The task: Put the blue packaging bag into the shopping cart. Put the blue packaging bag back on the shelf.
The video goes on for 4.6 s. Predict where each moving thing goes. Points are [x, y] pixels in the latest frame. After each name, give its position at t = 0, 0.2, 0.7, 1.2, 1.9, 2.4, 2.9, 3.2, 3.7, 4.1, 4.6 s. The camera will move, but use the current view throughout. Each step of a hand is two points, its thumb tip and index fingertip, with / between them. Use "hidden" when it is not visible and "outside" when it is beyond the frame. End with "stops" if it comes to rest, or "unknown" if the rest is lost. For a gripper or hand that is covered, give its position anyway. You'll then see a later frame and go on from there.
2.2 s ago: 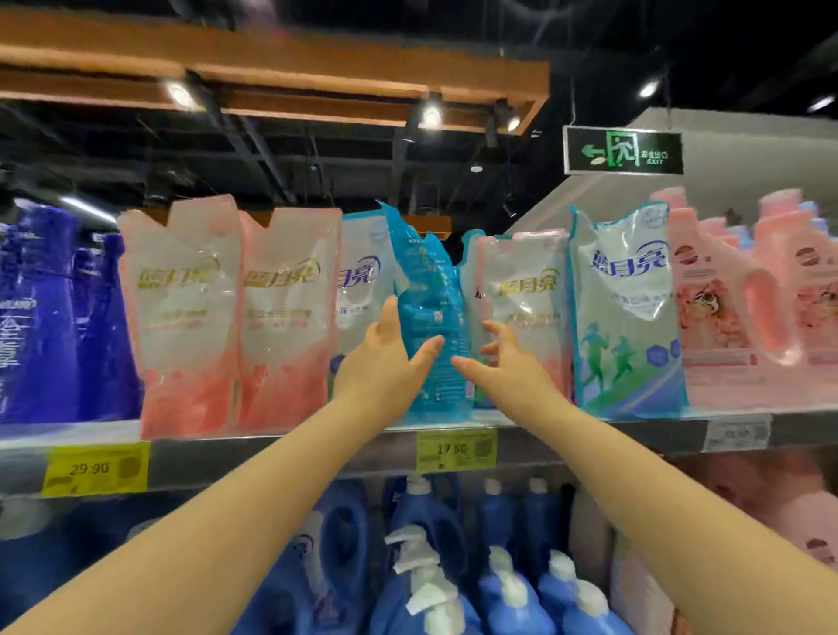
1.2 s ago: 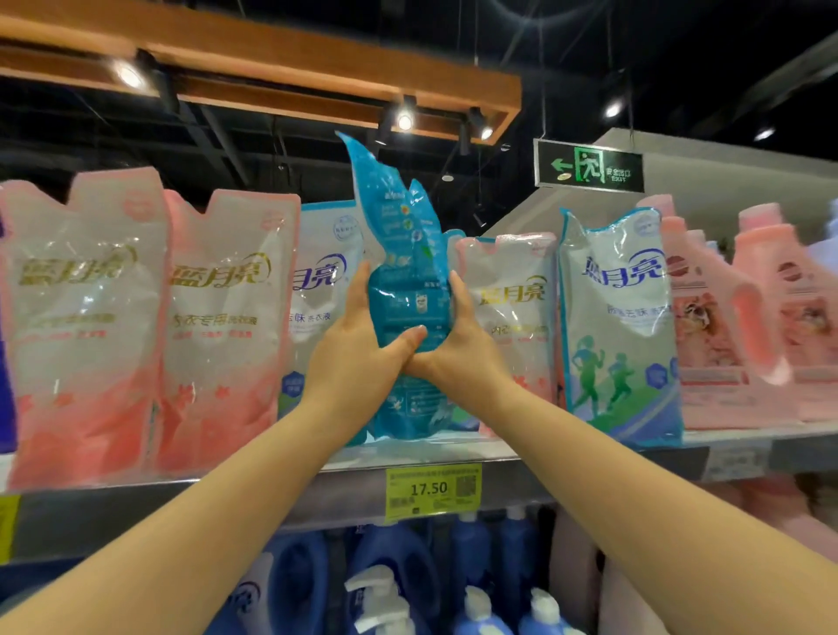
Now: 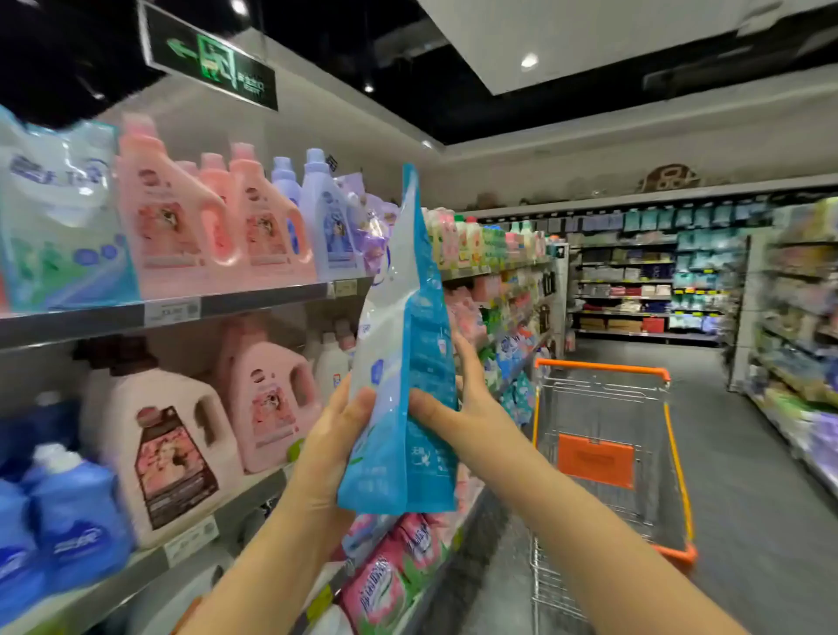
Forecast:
blue and white detergent pouch: [403, 367] [550, 424] [644, 432] [642, 423] [600, 489] [598, 521] [613, 503] [615, 494] [617, 484] stops
left hand: [379, 430]/[400, 378] [539, 436]/[503, 410] [646, 438]/[621, 397] [651, 432]/[623, 392] [600, 487]/[597, 489] [593, 514]/[588, 511] [602, 493]/[599, 495] [607, 479]/[600, 479] [607, 464]/[602, 456] [604, 439]/[603, 434] [560, 389]/[565, 392]
right hand: [387, 395]/[440, 321] [555, 423]/[585, 364] [637, 444]/[691, 424] [636, 423]/[631, 426] [606, 494]/[609, 488] [609, 518]/[607, 517] [623, 497]/[626, 502] [626, 487]/[631, 489] [621, 469]/[631, 468] [617, 445]/[619, 445] [566, 395]/[562, 402]

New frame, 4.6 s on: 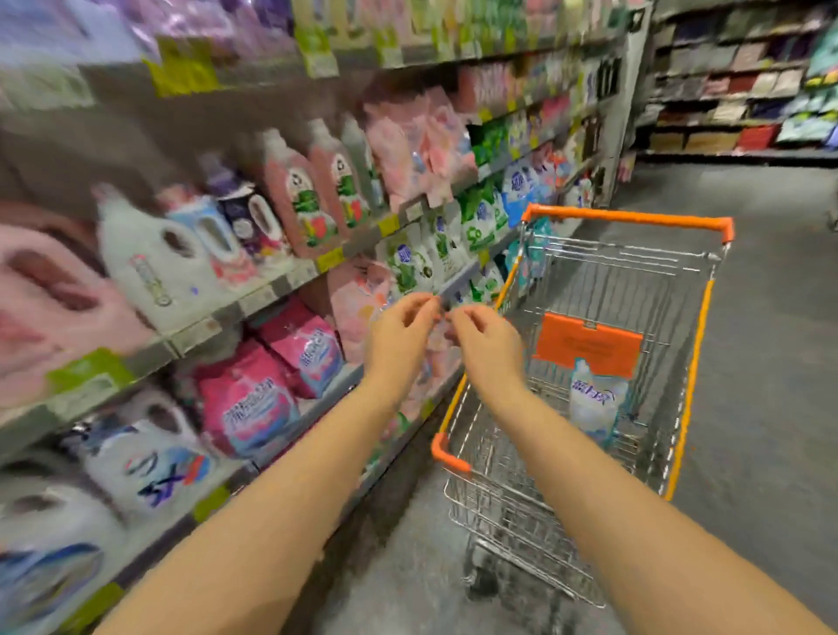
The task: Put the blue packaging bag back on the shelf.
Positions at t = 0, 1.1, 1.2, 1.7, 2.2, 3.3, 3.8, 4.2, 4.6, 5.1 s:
blue and white detergent pouch with green runners: hidden hidden hidden outside hidden [202, 370] [634, 321] [587, 345] [541, 375] [537, 397]

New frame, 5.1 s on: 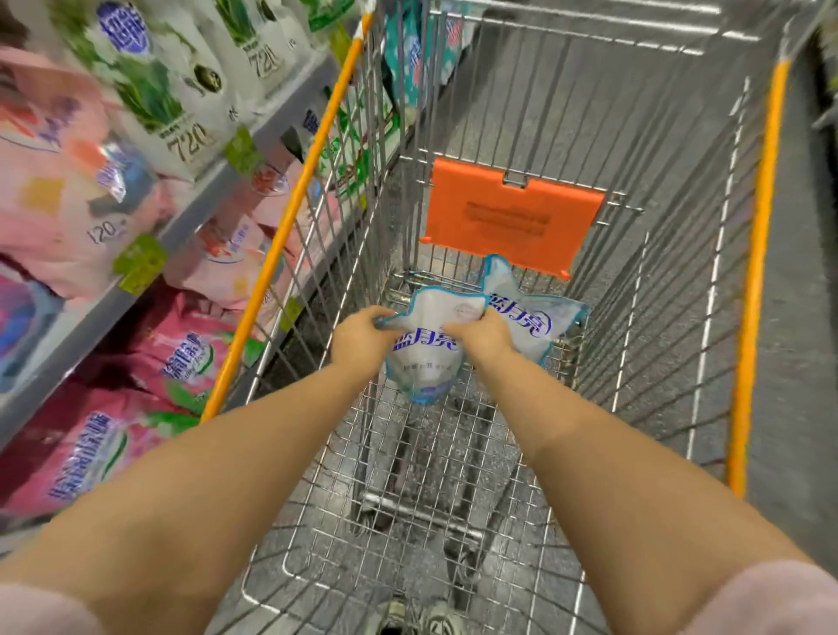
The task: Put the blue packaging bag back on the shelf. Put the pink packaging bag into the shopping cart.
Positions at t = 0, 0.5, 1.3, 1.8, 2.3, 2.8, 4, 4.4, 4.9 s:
left hand: [405, 330]/[395, 318] [408, 289]/[428, 287] unknown
right hand: [431, 322]/[463, 311] [461, 306]/[468, 285] unknown

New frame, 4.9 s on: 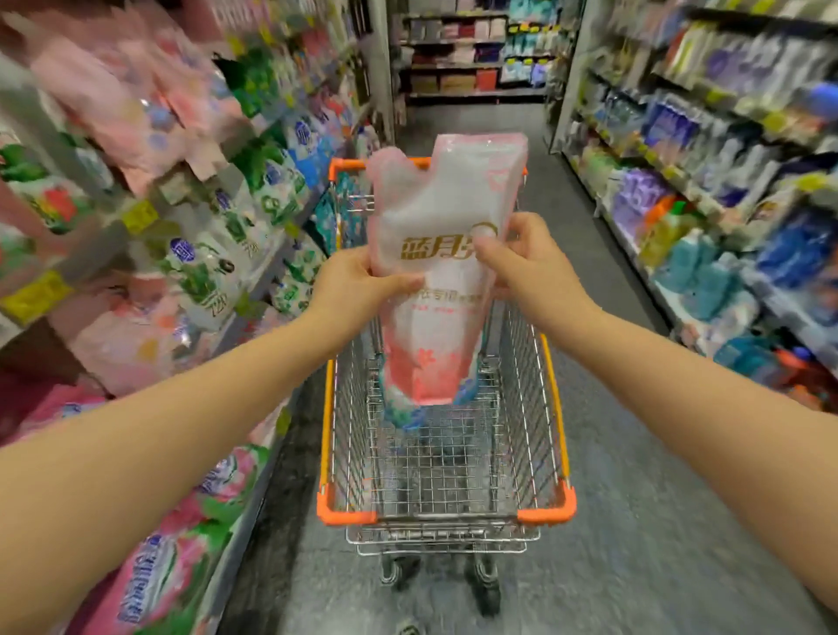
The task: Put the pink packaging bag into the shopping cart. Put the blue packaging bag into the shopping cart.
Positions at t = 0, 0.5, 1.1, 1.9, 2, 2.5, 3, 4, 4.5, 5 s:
pink and white detergent pouch: [439, 268] [470, 324] [486, 393] stops
left hand: [420, 282]/[419, 262] [456, 330]/[448, 329] [474, 399]/[470, 394] [468, 346]/[461, 338] [467, 326]/[464, 326] [380, 291]/[401, 304] unknown
right hand: [463, 235]/[482, 228] [482, 315]/[494, 311] [495, 384]/[500, 388] [501, 347]/[505, 338] [494, 330]/[494, 320] [428, 276]/[430, 280] unknown

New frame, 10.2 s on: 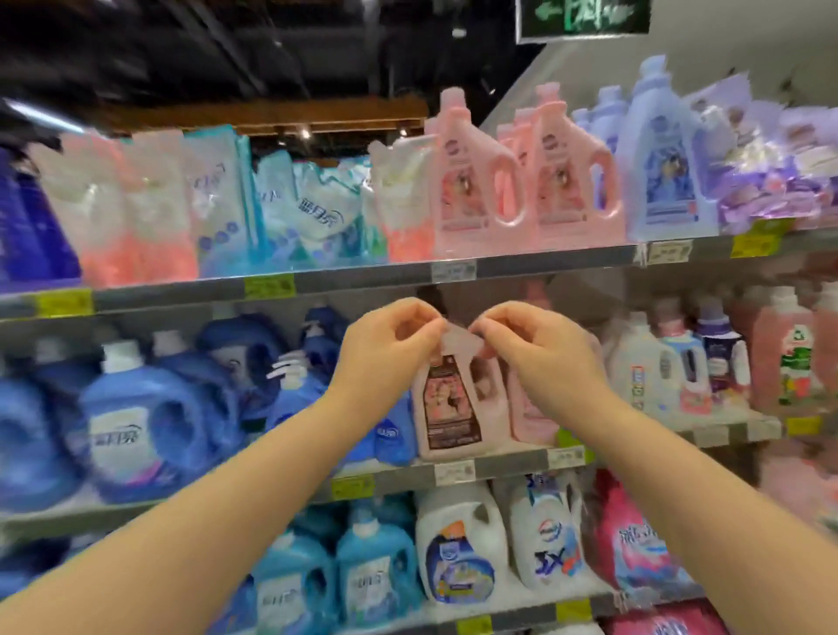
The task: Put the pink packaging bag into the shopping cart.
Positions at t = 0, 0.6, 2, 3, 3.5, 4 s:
pink and white detergent pouch: [403, 199] [403, 199] [358, 162] [790, 402] hidden outside
left hand: [449, 323]/[450, 336] [357, 215]/[356, 209] [323, 124]/[334, 135] [705, 280]/[760, 296] unknown
right hand: [479, 324]/[468, 336] [398, 188]/[397, 181] [366, 124]/[364, 140] outside unknown

